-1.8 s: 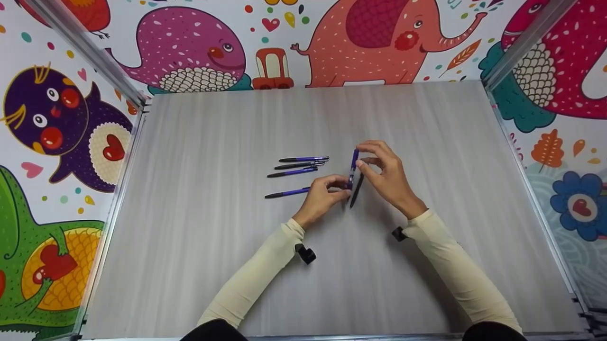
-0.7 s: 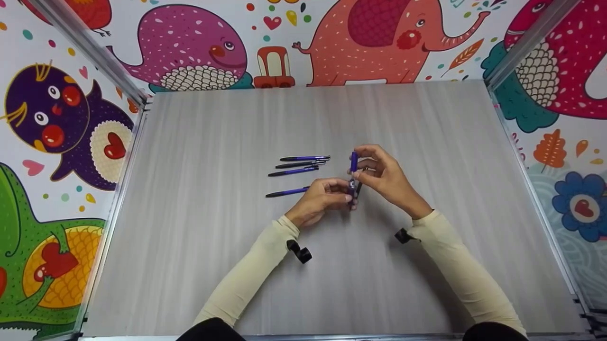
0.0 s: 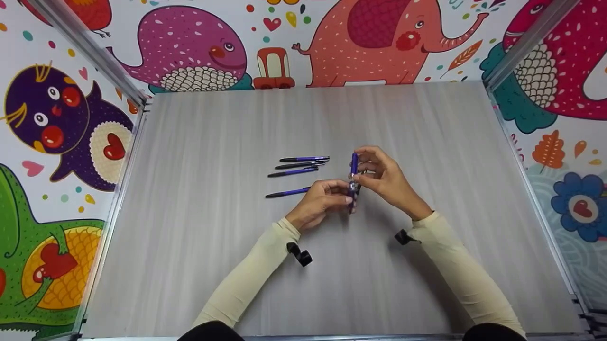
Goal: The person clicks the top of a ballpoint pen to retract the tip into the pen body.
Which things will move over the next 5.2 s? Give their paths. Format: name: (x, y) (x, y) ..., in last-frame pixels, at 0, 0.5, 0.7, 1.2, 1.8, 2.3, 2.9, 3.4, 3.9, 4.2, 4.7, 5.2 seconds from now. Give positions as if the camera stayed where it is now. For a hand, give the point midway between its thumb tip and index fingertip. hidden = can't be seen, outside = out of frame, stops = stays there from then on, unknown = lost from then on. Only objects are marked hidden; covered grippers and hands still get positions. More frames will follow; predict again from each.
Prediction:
blue and silver ballpoint pen: (353, 182) (353, 184) (352, 183) (353, 183) (352, 180) (345, 176) (336, 174) (330, 175) (322, 173) (319, 169) (317, 166) (315, 159)
left hand: (354, 200) (355, 201) (354, 200) (352, 202) (347, 197) (334, 193) (325, 185) (319, 184) (310, 181) (307, 177) (304, 172) (303, 165)
right hand: (354, 169) (352, 171) (352, 170) (359, 165) (365, 164) (366, 167) (363, 172) (359, 176) (352, 176) (349, 173) (345, 170) (342, 165)

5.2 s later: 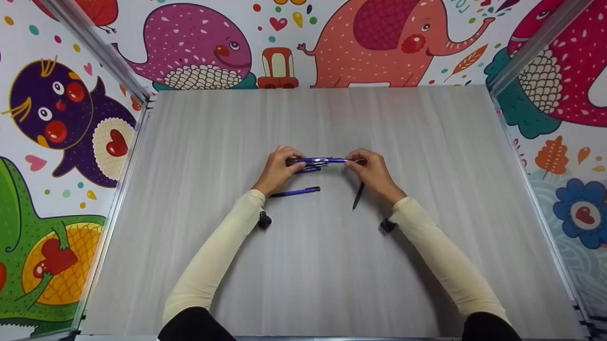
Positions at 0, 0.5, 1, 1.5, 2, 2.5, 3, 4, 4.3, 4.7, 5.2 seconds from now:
left hand: (306, 166) (304, 160) (304, 160) (303, 160) (303, 159) (301, 157) (308, 158) (326, 175) (330, 183) (340, 191) (346, 197)
right hand: (345, 166) (343, 162) (342, 161) (342, 160) (342, 159) (349, 157) (360, 158) (368, 164) (367, 168) stops

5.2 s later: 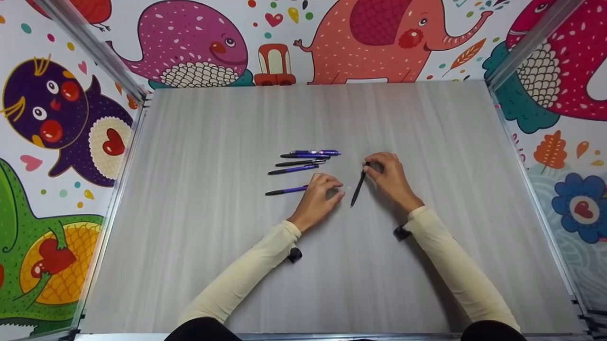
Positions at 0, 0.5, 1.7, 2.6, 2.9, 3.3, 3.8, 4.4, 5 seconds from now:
left hand: (344, 194) (342, 192) (348, 198) (356, 196) (358, 195) (356, 191) (357, 189) (358, 192) (362, 197)

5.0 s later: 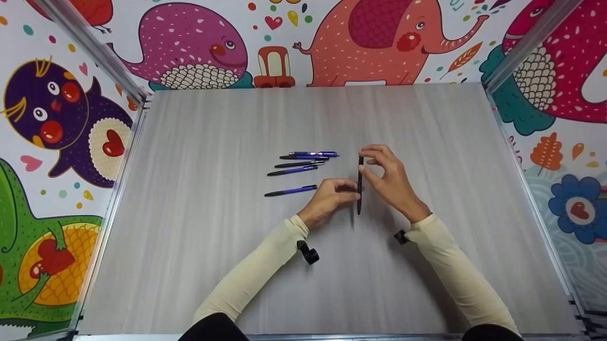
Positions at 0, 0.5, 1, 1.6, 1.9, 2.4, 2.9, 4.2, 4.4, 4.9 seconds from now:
black ballpoint pen: (359, 185) (358, 184) (357, 184) (356, 184) (355, 184) (353, 184) (355, 177) (347, 170) (346, 171) (341, 179)
left hand: (361, 198) (359, 197) (358, 197) (356, 197) (355, 196) (354, 197) (354, 192) (337, 181) (335, 181) (326, 186)
right hand: (358, 166) (356, 166) (354, 168) (355, 170) (353, 169) (351, 170) (356, 164) (374, 165) (372, 169) (364, 182)

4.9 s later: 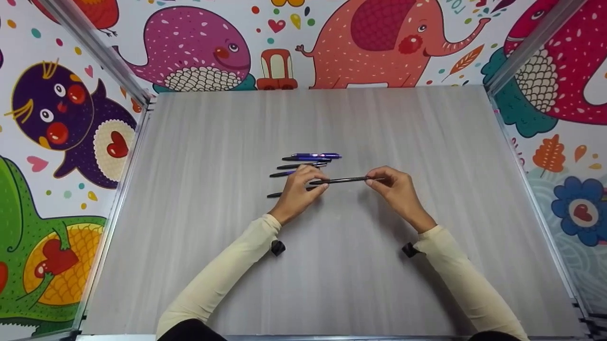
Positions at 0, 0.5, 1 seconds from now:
black ballpoint pen: (343, 180) (341, 192) (341, 195)
left hand: (328, 187) (327, 200) (325, 202)
right hand: (366, 184) (363, 195) (361, 200)

